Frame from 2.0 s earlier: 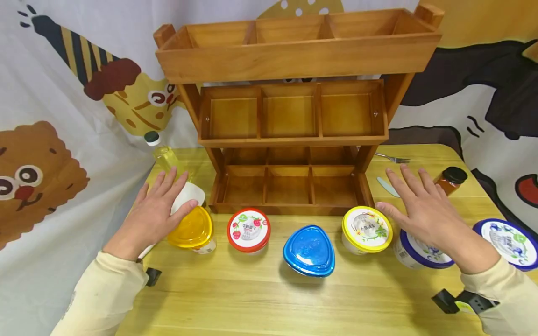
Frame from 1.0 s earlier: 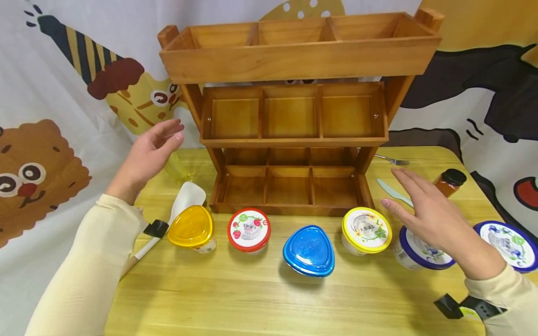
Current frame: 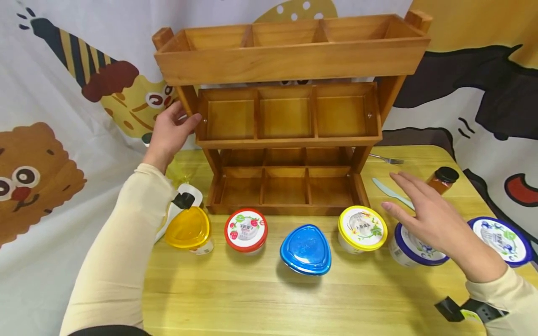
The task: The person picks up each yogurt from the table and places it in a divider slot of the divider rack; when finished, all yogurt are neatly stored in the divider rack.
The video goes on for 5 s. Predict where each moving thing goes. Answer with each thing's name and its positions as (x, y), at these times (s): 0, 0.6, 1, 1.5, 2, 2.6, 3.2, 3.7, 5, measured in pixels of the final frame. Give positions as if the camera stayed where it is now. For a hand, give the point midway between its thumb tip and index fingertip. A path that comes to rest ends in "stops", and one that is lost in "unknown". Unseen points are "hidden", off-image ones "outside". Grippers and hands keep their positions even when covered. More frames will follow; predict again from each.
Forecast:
round yogurt cup with dark blue rim: (498, 241) (498, 241) (498, 241) (498, 241) (498, 241) (498, 241) (484, 238) (497, 223) (374, 174)

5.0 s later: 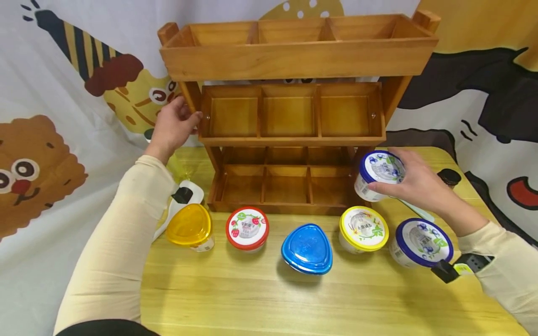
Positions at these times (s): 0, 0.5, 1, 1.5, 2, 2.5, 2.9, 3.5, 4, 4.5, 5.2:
round yogurt cup with dark blue rim: (379, 174) (353, 175) (335, 179) (328, 177) (329, 178) stops
right hand: (383, 166) (355, 167) (337, 174) (329, 169) (330, 171) (342, 167) (363, 171) (408, 184) (434, 210) (438, 233) (432, 238)

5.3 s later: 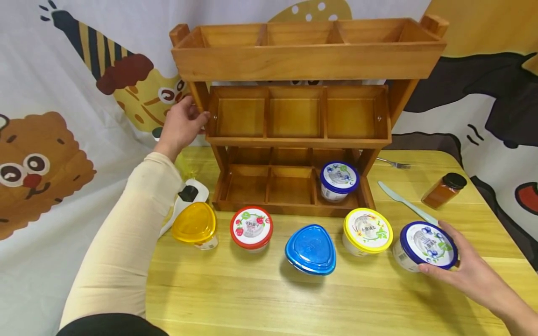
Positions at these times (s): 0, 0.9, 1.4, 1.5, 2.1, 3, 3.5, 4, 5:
round yogurt cup with dark blue rim: (425, 247) (429, 249) (447, 239) (451, 235) (430, 209) (359, 186) (332, 182) (310, 179) (288, 179)
right hand: (435, 241) (439, 243) (458, 235) (462, 230) (438, 205) (366, 180) (337, 175) (314, 173) (291, 174)

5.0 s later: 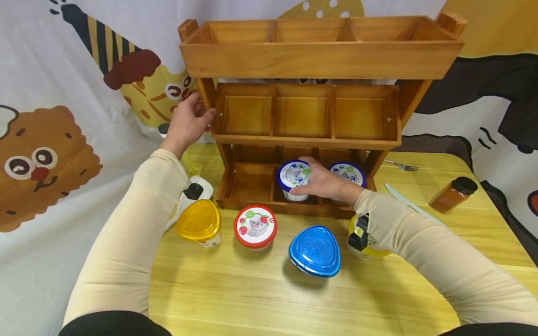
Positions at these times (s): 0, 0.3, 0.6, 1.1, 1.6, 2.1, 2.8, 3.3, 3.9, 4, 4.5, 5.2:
round yogurt cup with yellow rim: (367, 243) (367, 243) (367, 243) (367, 243) (367, 243) (367, 243) (367, 243) (367, 243) (378, 237) (378, 237) (378, 237) (381, 233)
right hand: (297, 174) (297, 175) (297, 176) (297, 173) (304, 169) (335, 176) (397, 195) (400, 224) (386, 234) (385, 234) (382, 235) (386, 229)

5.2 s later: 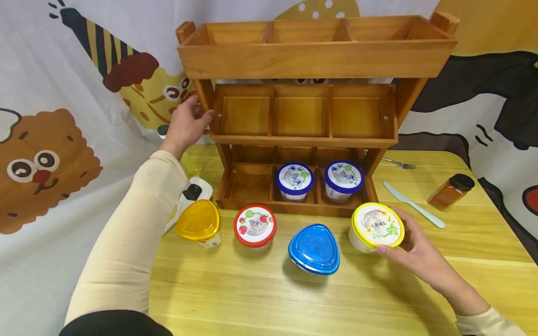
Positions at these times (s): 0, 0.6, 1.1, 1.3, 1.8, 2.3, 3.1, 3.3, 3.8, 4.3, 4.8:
round yogurt cup with yellow rim: (376, 228) (353, 188) (298, 171) (284, 170) (258, 169) (245, 171) (243, 177) (241, 174) (241, 172) (239, 174) (240, 176)
right hand: (384, 227) (361, 187) (306, 167) (291, 166) (265, 163) (250, 164) (246, 169) (245, 167) (242, 166) stops

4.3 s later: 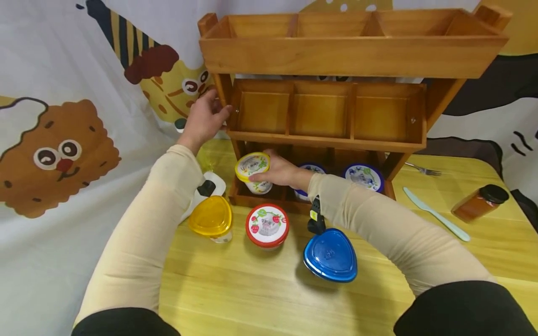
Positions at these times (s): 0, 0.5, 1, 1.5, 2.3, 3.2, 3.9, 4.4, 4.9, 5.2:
right hand: (257, 166) (257, 169) (259, 167) (258, 159) (282, 163) (354, 194) (374, 233) (352, 249) (341, 251) (338, 251)

